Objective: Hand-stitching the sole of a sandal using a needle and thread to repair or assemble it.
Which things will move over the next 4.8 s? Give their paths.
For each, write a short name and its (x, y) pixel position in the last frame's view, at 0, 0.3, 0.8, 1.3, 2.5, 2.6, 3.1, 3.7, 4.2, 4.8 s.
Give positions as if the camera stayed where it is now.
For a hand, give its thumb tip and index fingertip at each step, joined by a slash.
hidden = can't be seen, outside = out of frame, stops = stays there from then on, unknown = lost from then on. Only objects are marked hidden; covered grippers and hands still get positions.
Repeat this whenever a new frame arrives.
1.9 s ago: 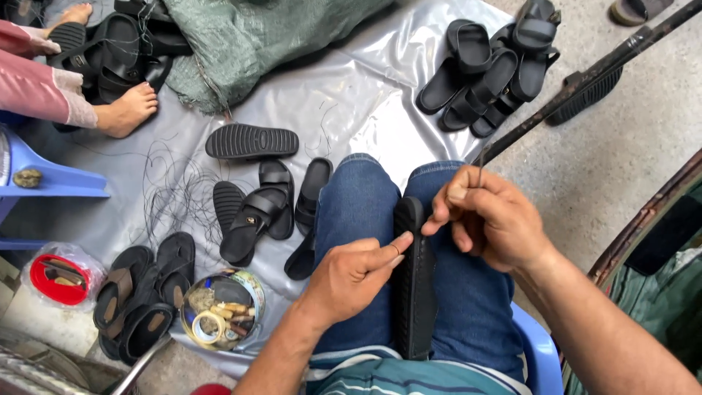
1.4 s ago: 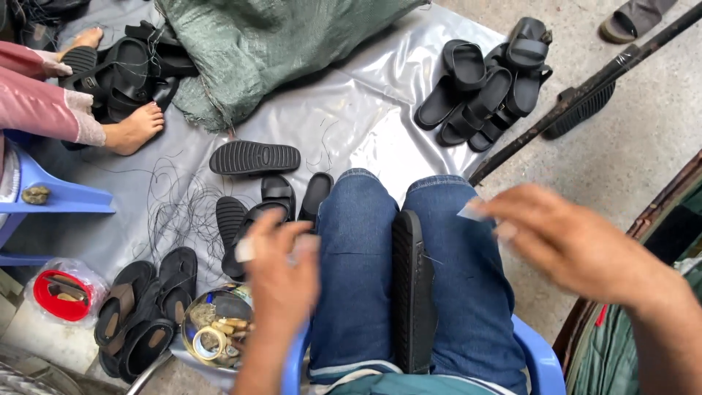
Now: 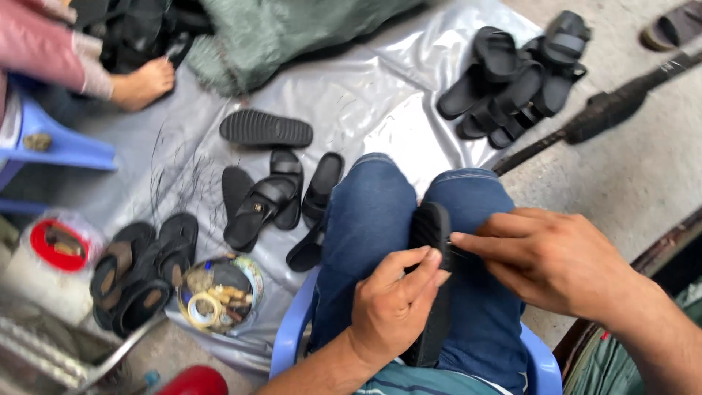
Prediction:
black slide sandal: (430, 283) (424, 280) (416, 281) (428, 284) (449, 289) (449, 289) (449, 289) (442, 289) (438, 287) (422, 282)
wooden-handled stitching awl: (466, 247) (459, 243) (472, 247) hidden (528, 214) (531, 211) (525, 238) (474, 239) (468, 238) (462, 236)
left hand: (440, 273)/(438, 256) (441, 271)/(438, 253) (436, 275)/(445, 270) (411, 256)/(456, 220) (406, 328)/(417, 345) (386, 311)/(396, 327) (381, 258)/(397, 239) (445, 275)/(433, 246) (443, 272)/(439, 255) (437, 276)/(433, 254)
right hand: (486, 255)/(456, 236) (468, 255)/(458, 237) (475, 259)/(456, 236) (511, 277)/(459, 233) (489, 224)/(482, 229) (499, 211)/(499, 226) (500, 247)/(486, 249) (495, 247)/(455, 231) (489, 253)/(454, 229) (456, 241)/(456, 235)

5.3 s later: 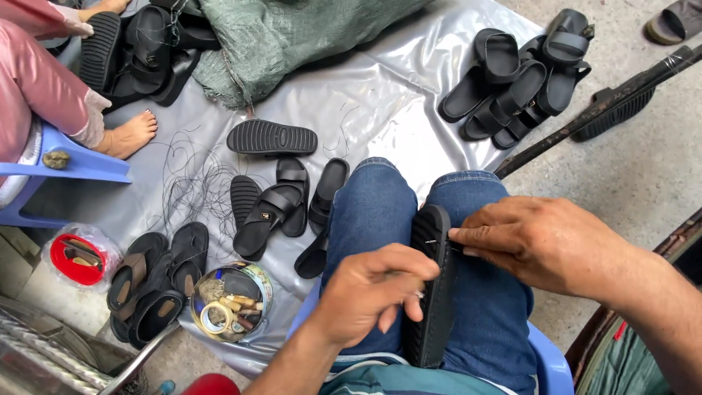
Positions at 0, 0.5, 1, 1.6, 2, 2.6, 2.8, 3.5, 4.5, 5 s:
wooden-handled stitching awl: (461, 244) (470, 247) (542, 234) (492, 245) (481, 216) (517, 215) (474, 253) hidden (463, 251) (498, 254)
left hand: (420, 279)/(431, 273) (408, 257)/(450, 220) (460, 244)/(466, 234) (420, 259)/(418, 216) (383, 295)/(415, 292) (338, 242)/(357, 240) (343, 229)/(341, 211) (438, 275)/(440, 223) (423, 292)/(426, 286) (417, 260)/(450, 227)
right hand: (472, 256)/(450, 236) (491, 261)/(452, 228) (510, 257)/(484, 182) (472, 261)/(463, 254) (475, 217)/(462, 212) (496, 246)/(485, 189) (505, 268)/(462, 244) (493, 265)/(455, 241) (473, 264)/(459, 245) (513, 285)/(459, 241)

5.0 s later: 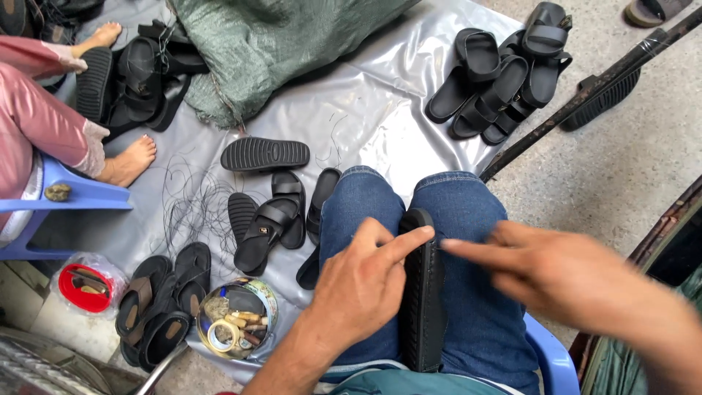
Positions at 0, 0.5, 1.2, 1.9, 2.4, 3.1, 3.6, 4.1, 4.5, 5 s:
black slide sandal: (422, 291) (425, 297) (417, 290) (417, 290) (417, 290) (417, 290) (417, 290) (417, 290) (427, 282) (438, 280)
wooden-handled stitching awl: (477, 252) (516, 251) (459, 252) (481, 269) (636, 313) hidden hidden (482, 245) (545, 261) (544, 245)
red thread snips: (627, 313) (627, 313) (627, 313) (627, 313) (631, 303) (566, 268) (432, 240) (449, 238) (509, 248) (509, 236)
left hand: (398, 265)/(428, 230) (441, 256)/(446, 252) (389, 285)/(400, 291) (354, 269)/(376, 242) (395, 262)/(396, 233) (398, 244)/(394, 255) (394, 242)/(391, 251) (372, 218)/(371, 201) (434, 256)/(442, 245) (472, 231)/(473, 227)
right hand: (499, 281)/(443, 242) (473, 278)/(475, 216) (448, 259)/(444, 254) (463, 268)/(454, 262) (617, 307)/(622, 297) (557, 280)/(551, 245) (422, 250)/(421, 228) (442, 245)/(439, 227) (503, 264)/(497, 237) (504, 248)/(501, 226)

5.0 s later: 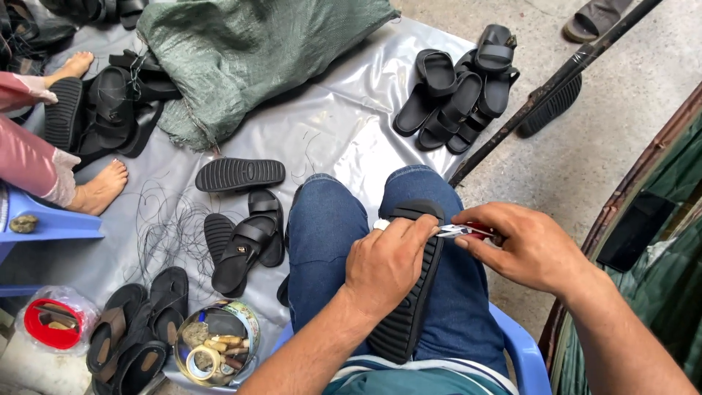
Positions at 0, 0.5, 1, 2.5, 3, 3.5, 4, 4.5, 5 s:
black slide sandal: (410, 282) (408, 284) (432, 289) (491, 70) stops
black slide sandal: (284, 292) (284, 292) (284, 292) (284, 292) (306, 261) (307, 261) (331, 264) (381, 273) (375, 270)
wooden-handled stitching awl: (494, 237) (495, 226) hidden hidden hidden hidden hidden hidden (436, 284)
red thread snips: (463, 230) (465, 224) (510, 249) (556, 157) hidden hidden hidden (592, 323) (574, 307)
left hand: (428, 228)/(430, 224) (418, 221)/(419, 222) (379, 291)/(369, 253) (266, 275)/(271, 275) (289, 280)/(286, 283) (311, 268)/(310, 278) (219, 240)/(222, 235) (387, 255)/(376, 253) (291, 216)/(299, 207)
right hand: (459, 242)/(457, 223) (459, 228)/(460, 219) (497, 265)/(486, 238) (540, 148)/(541, 156) (345, 10)/(346, 33) (369, 42)/(366, 48) (358, 72)/(372, 48) (405, 100)/(396, 79) (415, 285)/(410, 260)

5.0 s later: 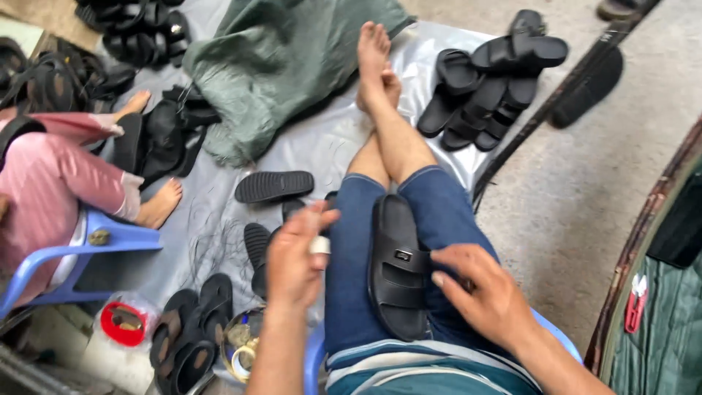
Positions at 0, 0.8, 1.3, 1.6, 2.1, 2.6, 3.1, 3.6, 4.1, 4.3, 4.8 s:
black slide sandal: (398, 267) (405, 250) (398, 254) (403, 260) (406, 252) (406, 251) (403, 245) (401, 252) stops
wooden-handled stitching awl: (465, 282) (436, 277) (436, 276) (463, 279) (445, 309) (449, 307) (453, 305) (455, 316) stops
length of black thread: hidden hidden hidden hidden (396, 289) (370, 300) (343, 312) (346, 289) (346, 271) (348, 284) hidden
left hand: (315, 217)/(323, 209) (415, 301)/(390, 270) (414, 314)/(389, 268) (406, 330)/(395, 283) (415, 320)/(404, 301) (417, 318)/(412, 303) (419, 310)/(413, 296) (336, 282)/(339, 277) (327, 272)/(327, 268) (328, 272)/(329, 270) (329, 272)/(332, 264)
right hand: (439, 281)/(433, 256) (421, 277)/(414, 250) (414, 273)/(412, 245) (437, 284)/(435, 240) (459, 323)/(428, 301) (455, 327)/(430, 295) (438, 296)/(430, 290) (552, 386)/(549, 394) (495, 327)/(484, 326) (503, 242)/(502, 240) (494, 274)/(509, 286)

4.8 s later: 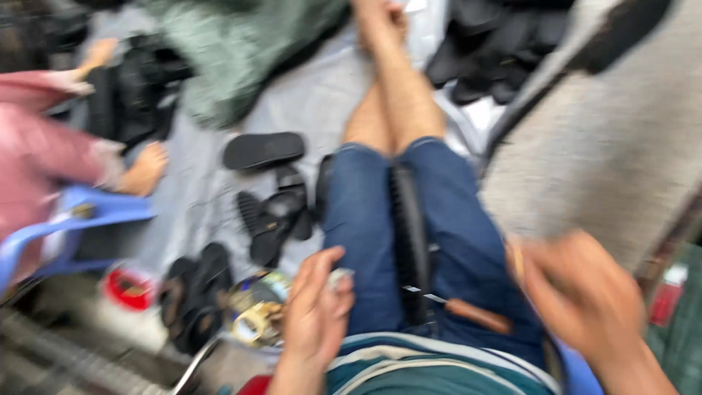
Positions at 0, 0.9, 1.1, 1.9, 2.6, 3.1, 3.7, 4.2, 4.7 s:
wooden-handled stitching awl: (472, 314) (472, 314) (472, 314) (472, 314) (472, 314) (472, 314) (432, 311) hidden hidden
length of black thread: hidden hidden (350, 266) (328, 288) (400, 289) (391, 295) (393, 296) (375, 298) (357, 300)
left hand: (324, 265)/(328, 255) (337, 288)/(353, 256) (293, 264)/(294, 238) (281, 306)/(299, 294) (376, 315)/(381, 298) (372, 343)/(378, 337) (393, 312)/(387, 287) (383, 310)/(408, 282) (339, 327)/(321, 274)
right hand: (515, 270)/(531, 282) (373, 296)/(365, 282) (408, 275)/(396, 274) (444, 249)/(437, 238) (426, 279)/(426, 281) (408, 272)/(410, 276) (428, 330)/(412, 299) (652, 251)/(625, 197) (488, 320)/(484, 292)

